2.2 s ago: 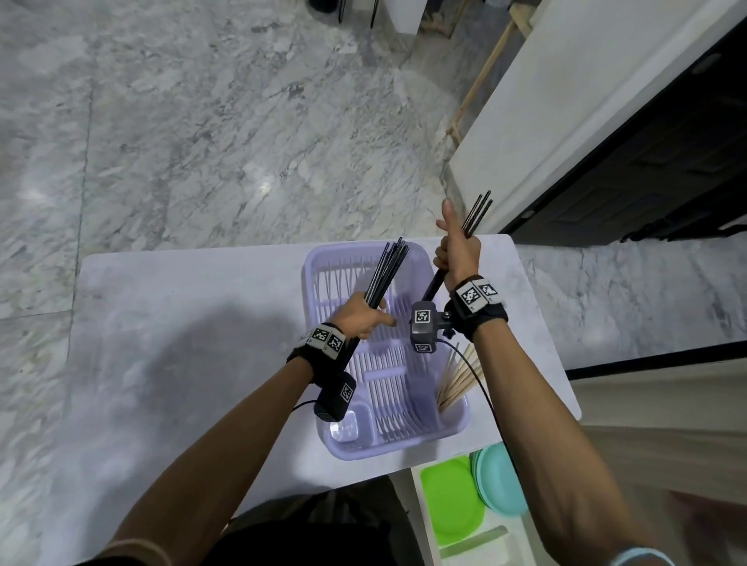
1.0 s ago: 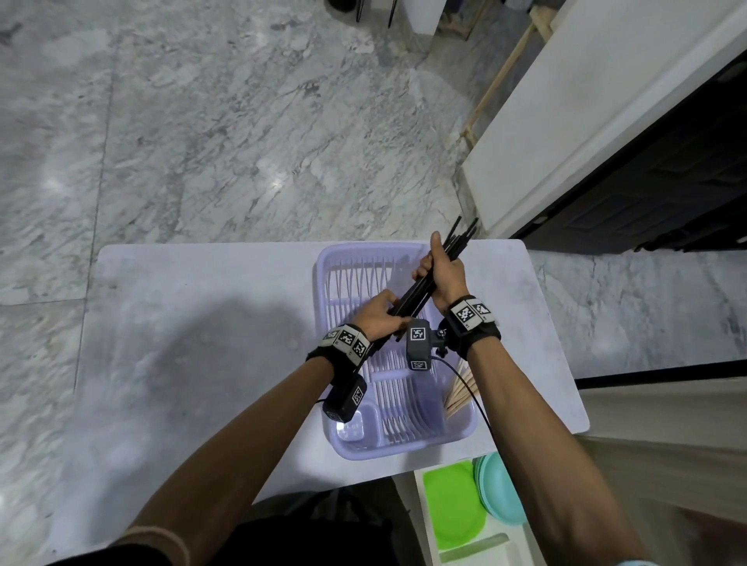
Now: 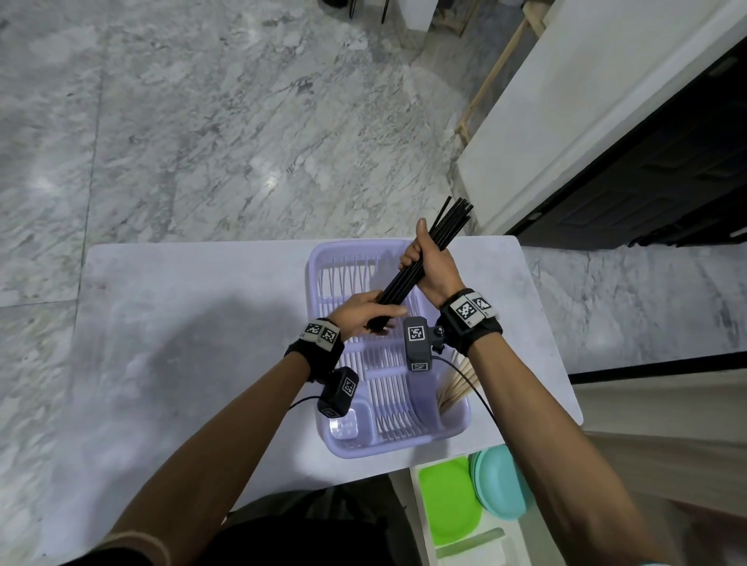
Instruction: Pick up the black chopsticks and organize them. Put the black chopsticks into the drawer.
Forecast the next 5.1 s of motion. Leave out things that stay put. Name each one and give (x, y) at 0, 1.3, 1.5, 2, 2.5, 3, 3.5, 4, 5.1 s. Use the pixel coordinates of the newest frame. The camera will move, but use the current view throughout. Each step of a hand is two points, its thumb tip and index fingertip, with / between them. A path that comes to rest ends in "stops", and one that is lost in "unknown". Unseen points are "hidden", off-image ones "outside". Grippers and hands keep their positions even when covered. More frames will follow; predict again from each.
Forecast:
black chopsticks: (419, 264) (413, 289) (414, 282) (411, 301) (421, 300) (524, 337) outside outside outside
left hand: (409, 309)/(400, 310) (406, 326)/(389, 329) (409, 325)/(392, 330) (400, 337)/(380, 337) (439, 325)/(415, 334) (521, 363)/(518, 370) outside outside outside
right hand: (418, 223)/(423, 251) (412, 210)/(405, 242) (434, 203)/(421, 229) (413, 221)/(397, 261) (430, 260)/(424, 265) (535, 286)/(522, 282) (636, 526)/(626, 528) outside outside

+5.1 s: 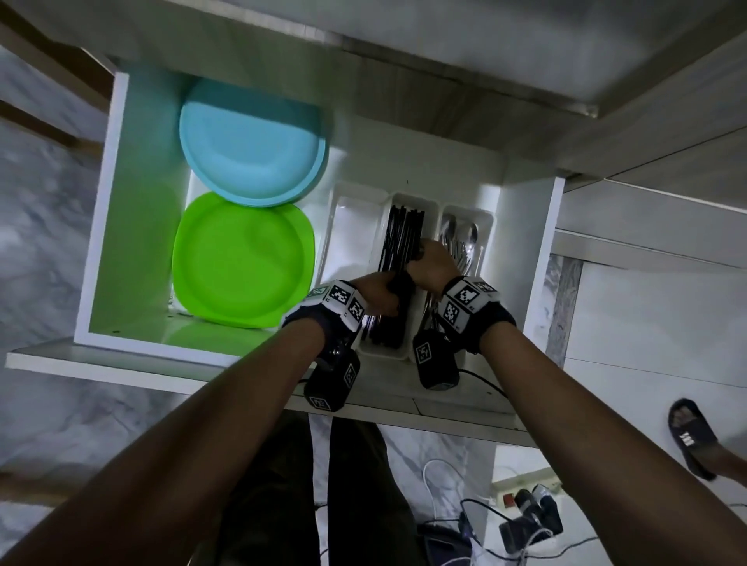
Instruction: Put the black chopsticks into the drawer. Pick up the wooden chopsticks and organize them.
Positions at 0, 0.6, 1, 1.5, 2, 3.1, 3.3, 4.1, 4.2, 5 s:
black chopsticks: (396, 271) (373, 331) (373, 331) hidden hidden hidden hidden hidden hidden hidden
left hand: (393, 311)/(395, 285) (61, 250)/(55, 210) unknown
right hand: (411, 270)/(410, 262) (155, 156)/(167, 85) unknown

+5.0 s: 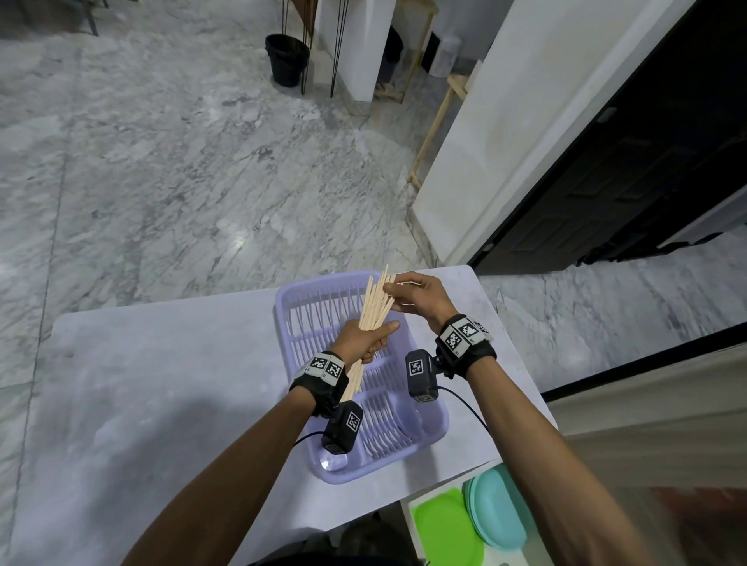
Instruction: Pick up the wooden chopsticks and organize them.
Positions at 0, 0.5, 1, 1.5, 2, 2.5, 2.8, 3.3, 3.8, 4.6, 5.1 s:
left hand: (397, 322)/(385, 342) (388, 333)/(376, 347) (382, 325)/(381, 334) (387, 318)/(391, 328) (387, 321)/(387, 335) (387, 324)/(388, 337) (382, 322)/(385, 337) (387, 318)/(390, 332) (390, 314)/(394, 330) (388, 314)/(388, 332) (382, 321)/(385, 337)
right hand: (386, 287)/(388, 285) (468, 214)/(462, 210) (420, 239)/(413, 244) (375, 288)/(389, 293) (382, 284)/(382, 286) (401, 258)/(396, 257) (465, 207)/(460, 209) (382, 280)/(381, 273) (380, 267)/(385, 272) (385, 274)/(383, 260) (396, 245)/(398, 247)

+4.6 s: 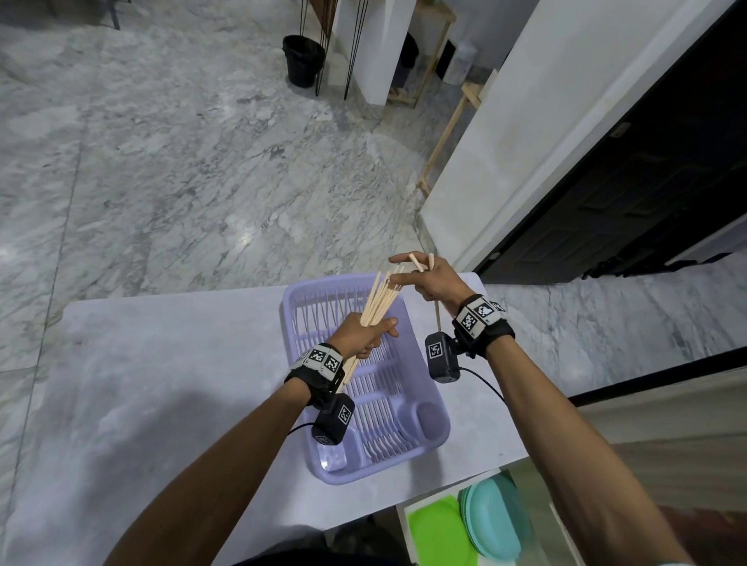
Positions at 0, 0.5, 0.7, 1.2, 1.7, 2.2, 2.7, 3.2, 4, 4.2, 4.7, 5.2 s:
wooden chopsticks: (369, 323) (370, 322) (370, 327) (366, 329) (387, 307) (396, 295) (377, 307) (371, 308) (345, 300) (354, 310) (370, 324) (401, 306)
left hand: (395, 318)/(395, 336) (389, 324)/(391, 340) (386, 326)/(389, 344) (388, 324)/(385, 349) (393, 327)/(384, 336) (403, 327)/(387, 331) (411, 307)/(380, 325) (393, 290)/(386, 317) (362, 285)/(362, 305) (376, 294)/(374, 317) (389, 344)/(378, 343) (407, 337)/(400, 338)
right hand: (395, 277)/(393, 263) (407, 249)/(409, 251) (439, 228)/(437, 235) (482, 210)/(474, 226) (430, 215)/(435, 244) (420, 226)/(429, 255) (433, 287)/(430, 287) (407, 305)/(413, 304) (401, 298)/(396, 307) (408, 290)/(387, 296) (443, 249)/(432, 269) (384, 282)/(394, 305)

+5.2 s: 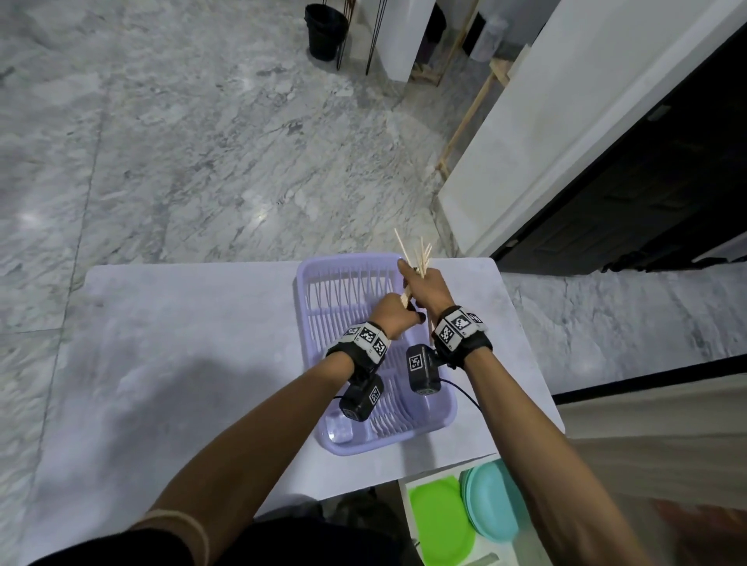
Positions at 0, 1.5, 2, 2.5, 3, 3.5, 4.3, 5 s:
wooden chopsticks: (414, 286) (421, 297) (397, 306) (411, 277) (409, 286) (407, 298) (407, 308) (398, 307)
left hand: (419, 318)/(412, 318) (349, 220)/(384, 254) (338, 216)/(375, 247) (353, 292)/(390, 315) (404, 314)/(401, 326) (386, 342)/(377, 347) (403, 342)/(390, 351) (362, 299)/(398, 317)
right hand: (399, 261)/(408, 284) (386, 275)/(399, 288) (370, 287)/(382, 309) (430, 225)/(426, 245) (394, 264)/(394, 278) (437, 222)/(418, 232) (429, 234)/(434, 262) (443, 225)/(447, 259)

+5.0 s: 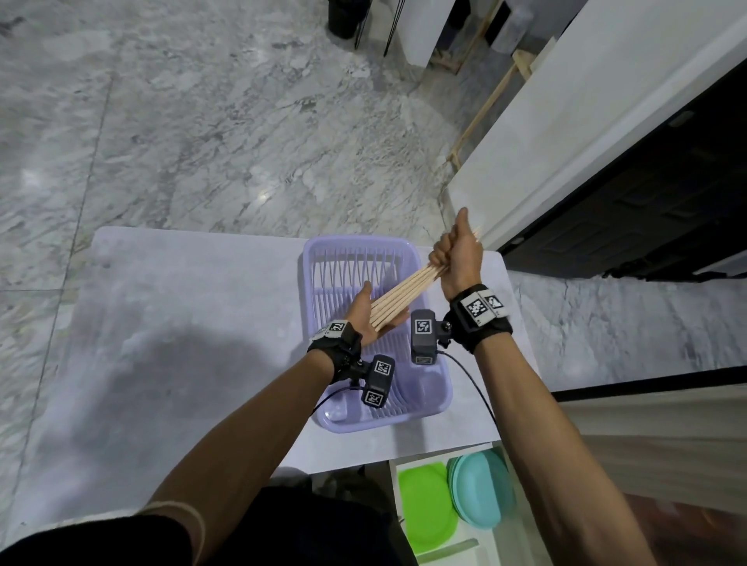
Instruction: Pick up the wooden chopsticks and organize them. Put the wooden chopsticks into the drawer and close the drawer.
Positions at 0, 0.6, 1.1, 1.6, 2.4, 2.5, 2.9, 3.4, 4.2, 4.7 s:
wooden chopsticks: (407, 291) (409, 288) (406, 303) (415, 313) (566, 515) outside outside outside outside outside
left hand: (371, 280)/(406, 301) (407, 321)/(394, 327) (406, 322)/(387, 333) (430, 341)/(408, 341) (575, 564)/(564, 558) outside outside outside outside outside/(422, 558)
right hand: (460, 211)/(462, 246) (421, 227)/(425, 257) (408, 220)/(399, 254) (420, 282)/(409, 280) (587, 482)/(584, 478) (609, 535)/(604, 539) outside outside outside outside

